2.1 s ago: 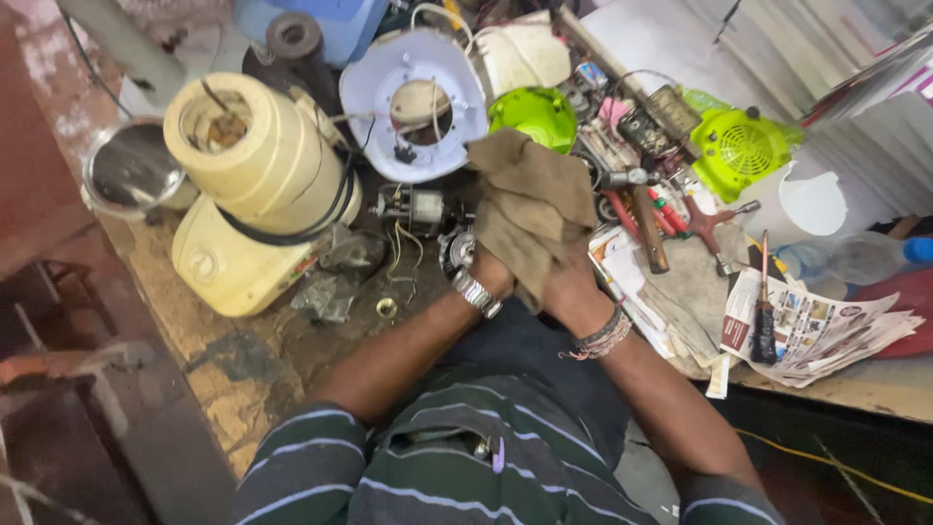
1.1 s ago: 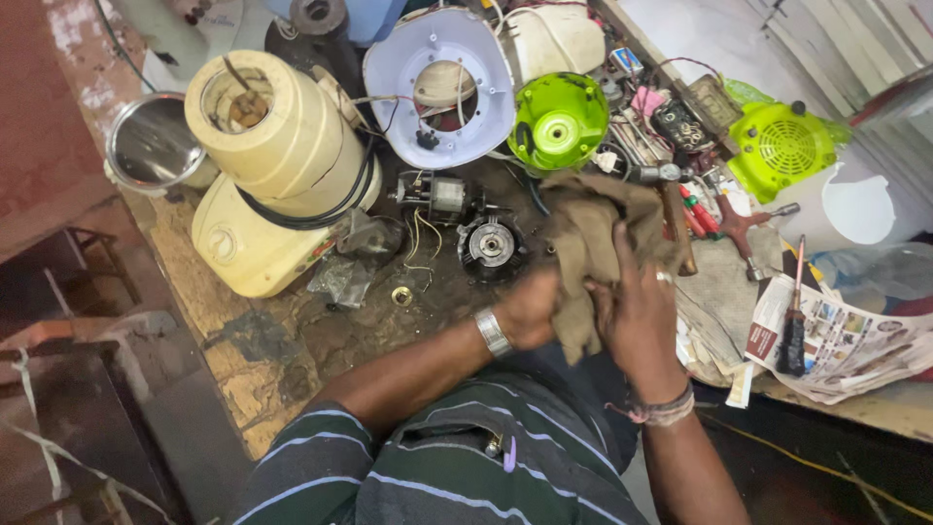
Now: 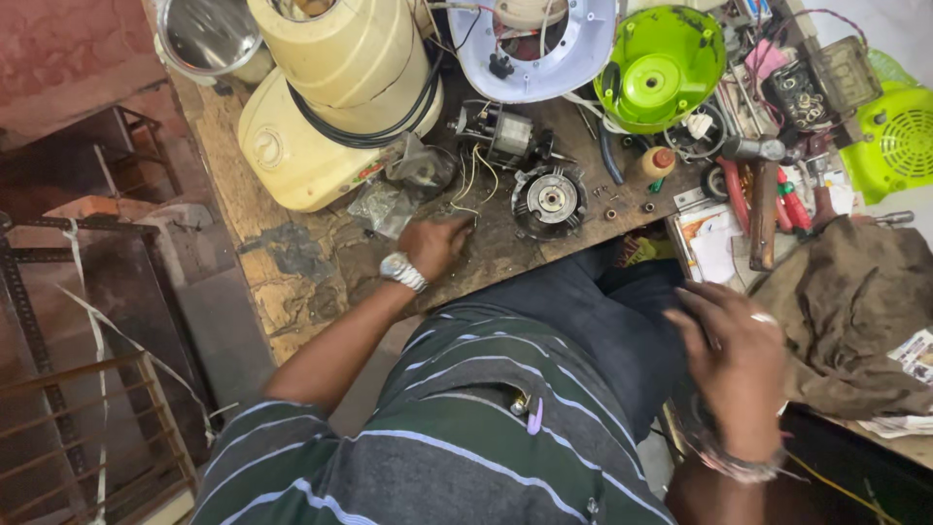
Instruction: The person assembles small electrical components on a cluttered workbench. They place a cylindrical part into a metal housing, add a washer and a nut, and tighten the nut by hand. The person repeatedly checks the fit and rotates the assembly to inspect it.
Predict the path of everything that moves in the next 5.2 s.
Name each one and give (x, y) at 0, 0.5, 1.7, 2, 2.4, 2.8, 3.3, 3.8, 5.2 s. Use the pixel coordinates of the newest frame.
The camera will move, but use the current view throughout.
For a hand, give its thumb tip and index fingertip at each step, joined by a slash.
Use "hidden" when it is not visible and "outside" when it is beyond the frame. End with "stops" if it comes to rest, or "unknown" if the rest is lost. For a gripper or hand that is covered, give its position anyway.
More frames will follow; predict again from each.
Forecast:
left hand: (472, 228)/(474, 219) (474, 226)/(471, 224) (503, 198)/(511, 203) (504, 197)/(502, 221) (511, 190)/(514, 216) (516, 191)/(516, 208) (522, 191)/(524, 210) (525, 200)/(526, 209) (524, 206)/(536, 196)
right hand: (671, 316)/(685, 296) (582, 310)/(589, 287) (528, 220)/(532, 201) (516, 224)/(524, 210) (519, 224)/(530, 213) (524, 219)/(535, 210) (529, 218)/(543, 212) (537, 215)/(552, 214) (586, 220)/(596, 215)

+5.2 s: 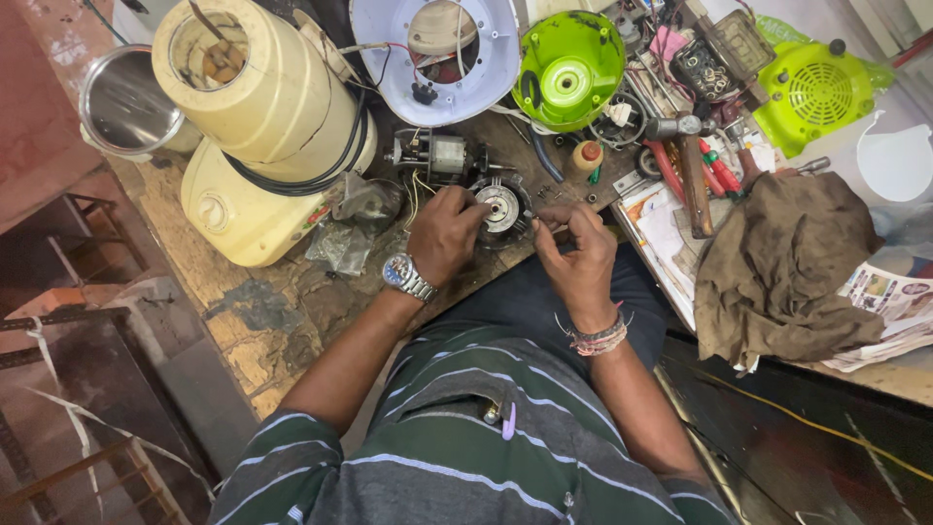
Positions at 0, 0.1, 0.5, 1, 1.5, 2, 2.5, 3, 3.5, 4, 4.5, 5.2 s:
left hand: (479, 219)/(488, 207) (478, 219)/(487, 207) (482, 224)/(489, 211) (483, 222)/(482, 206) (489, 223)/(483, 208) (483, 217)/(478, 210) (490, 239)/(487, 208) (502, 237)/(491, 210) (497, 240)/(487, 207) (495, 237)/(488, 214) (493, 237)/(488, 207) (496, 198)/(487, 172)
right hand: (537, 222)/(546, 216) (535, 221)/(544, 216) (533, 221)/(541, 217) (524, 226)/(530, 218) (515, 235)/(521, 224) (513, 235)/(517, 221) (516, 232)/(521, 222) (516, 238)/(521, 228) (510, 264)/(505, 243) (508, 263)/(504, 241) (510, 269)/(508, 253) (510, 273)/(510, 260)

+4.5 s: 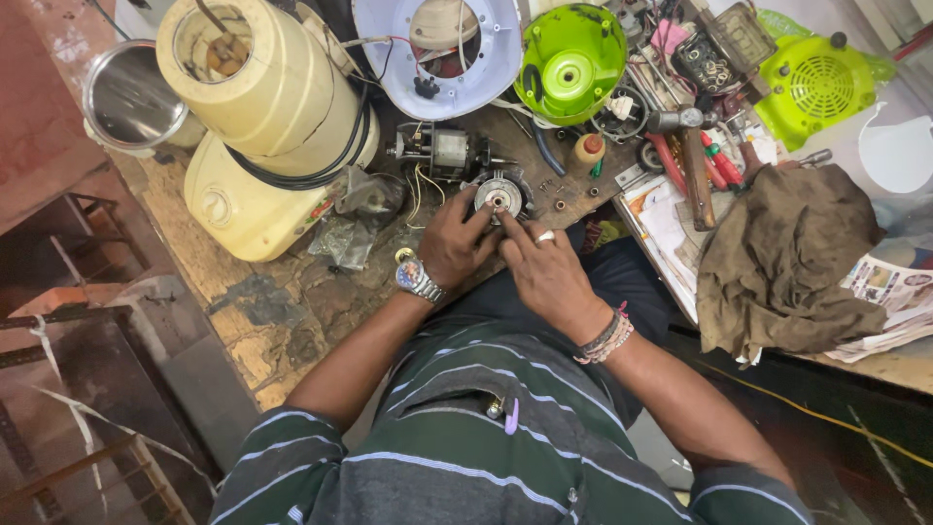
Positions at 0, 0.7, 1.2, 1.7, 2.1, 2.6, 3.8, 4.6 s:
round grey metal motor housing: (499, 201) (499, 201) (499, 201) (499, 201) (499, 201) (499, 201) (498, 195) (522, 184)
left hand: (495, 232)/(490, 202) (498, 193)/(488, 167) (495, 200)/(488, 171) (499, 196)/(489, 169) (504, 192)/(498, 166) (505, 197)/(499, 173) (511, 218)/(488, 196) (477, 172)/(503, 165)
right hand: (513, 263)/(510, 247) (512, 267)/(512, 254) (512, 266)/(512, 254) (516, 257)/(517, 247) (524, 263)/(521, 254) (522, 270)/(521, 259) (560, 254)/(568, 252) (557, 200)/(556, 195)

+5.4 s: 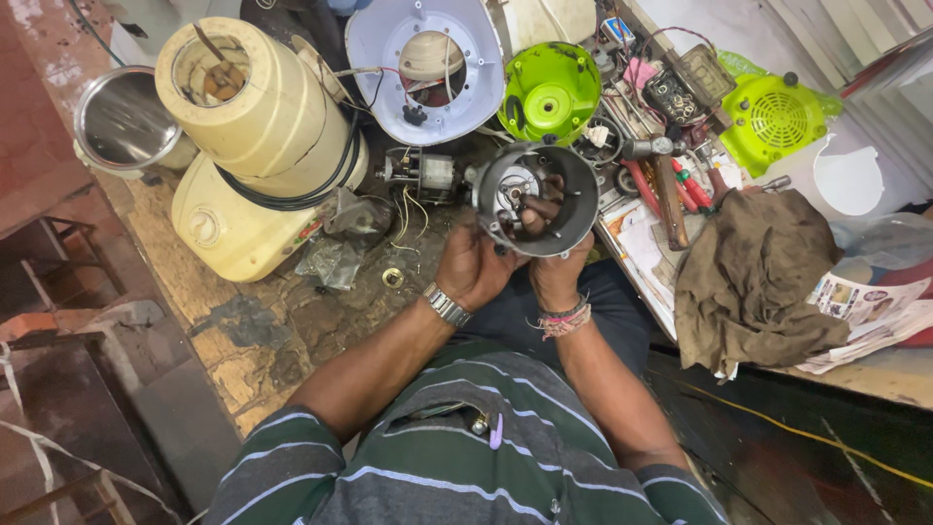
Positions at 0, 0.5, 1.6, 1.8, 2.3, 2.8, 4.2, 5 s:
round grey metal motor housing: (535, 200) (527, 226) (530, 214) (534, 218) (528, 218) (534, 218) (536, 229) (538, 245)
left hand: (478, 212)/(507, 206) (478, 204)/(506, 198) (494, 216)/(498, 205) (497, 220)/(500, 204) (491, 220)/(494, 211) (494, 216)/(500, 199) (496, 226)/(503, 211) (499, 231)/(502, 226)
right hand: (522, 215)/(533, 198) (547, 227)/(556, 210) (554, 219)/(556, 206) (556, 222)/(561, 209) (536, 229)/(544, 202) (522, 234)/(538, 196) (526, 245)/(533, 221) (523, 257)/(550, 203)

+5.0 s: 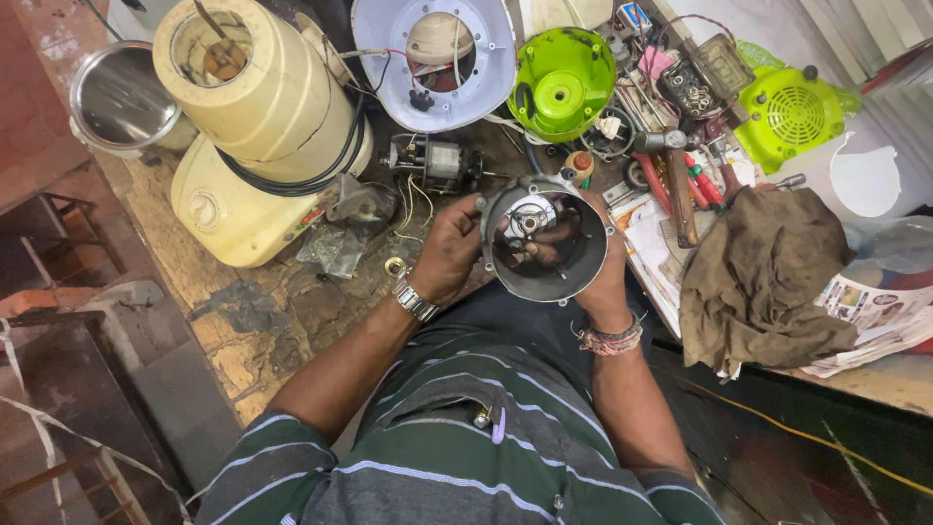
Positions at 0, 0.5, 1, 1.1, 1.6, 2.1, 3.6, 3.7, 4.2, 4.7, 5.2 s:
round grey metal motor housing: (544, 238) (541, 226) (534, 203) (525, 193) (522, 204) (497, 162) (515, 204) (518, 204) (520, 196) (514, 203) (506, 195)
left hand: (505, 223)/(508, 218) (504, 215)/(511, 199) (495, 209)/(501, 196) (486, 199)/(491, 190) (477, 194)/(482, 156) (449, 151)/(446, 127) (477, 198)/(482, 182) (478, 197)/(483, 181) (481, 203)/(485, 184) (475, 205)/(482, 192) (470, 201)/(478, 193)
right hand: (528, 250)/(558, 196) (546, 252)/(545, 238) (551, 224)/(571, 193) (551, 200)/(538, 186) (513, 200)/(512, 168) (497, 166)/(486, 166) (516, 210)/(525, 193) (511, 209)/(520, 194) (509, 213)/(517, 191) (511, 220)/(524, 189) (511, 228)/(507, 212)

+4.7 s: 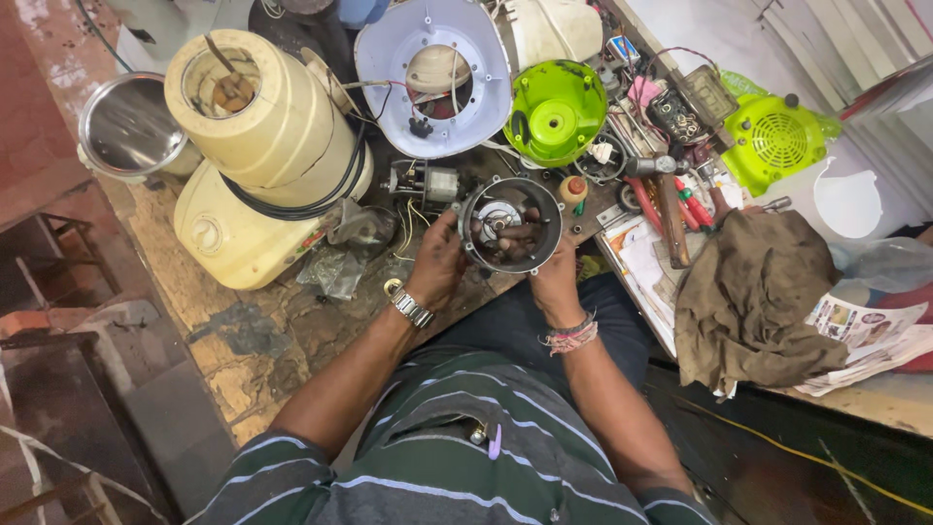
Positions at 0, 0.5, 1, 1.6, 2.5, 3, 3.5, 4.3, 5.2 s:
round grey metal motor housing: (510, 225) (503, 216) (509, 215) (517, 218) (521, 220) (519, 217) (530, 231) (530, 242) (530, 232)
left hand: (473, 226)/(479, 214) (468, 222)/(476, 214) (476, 220)/(481, 215) (482, 227)/(490, 214) (486, 224)/(494, 215) (483, 222)/(491, 210) (490, 226)/(496, 204) (491, 229)/(498, 217) (495, 230)/(503, 210)
right hand: (507, 241)/(520, 211) (508, 249)/(504, 234) (509, 250)/(504, 233) (508, 250)/(514, 232) (513, 246)/(519, 230) (523, 254)/(517, 242) (527, 251)/(538, 222) (514, 249)/(528, 235) (520, 244)/(536, 225)

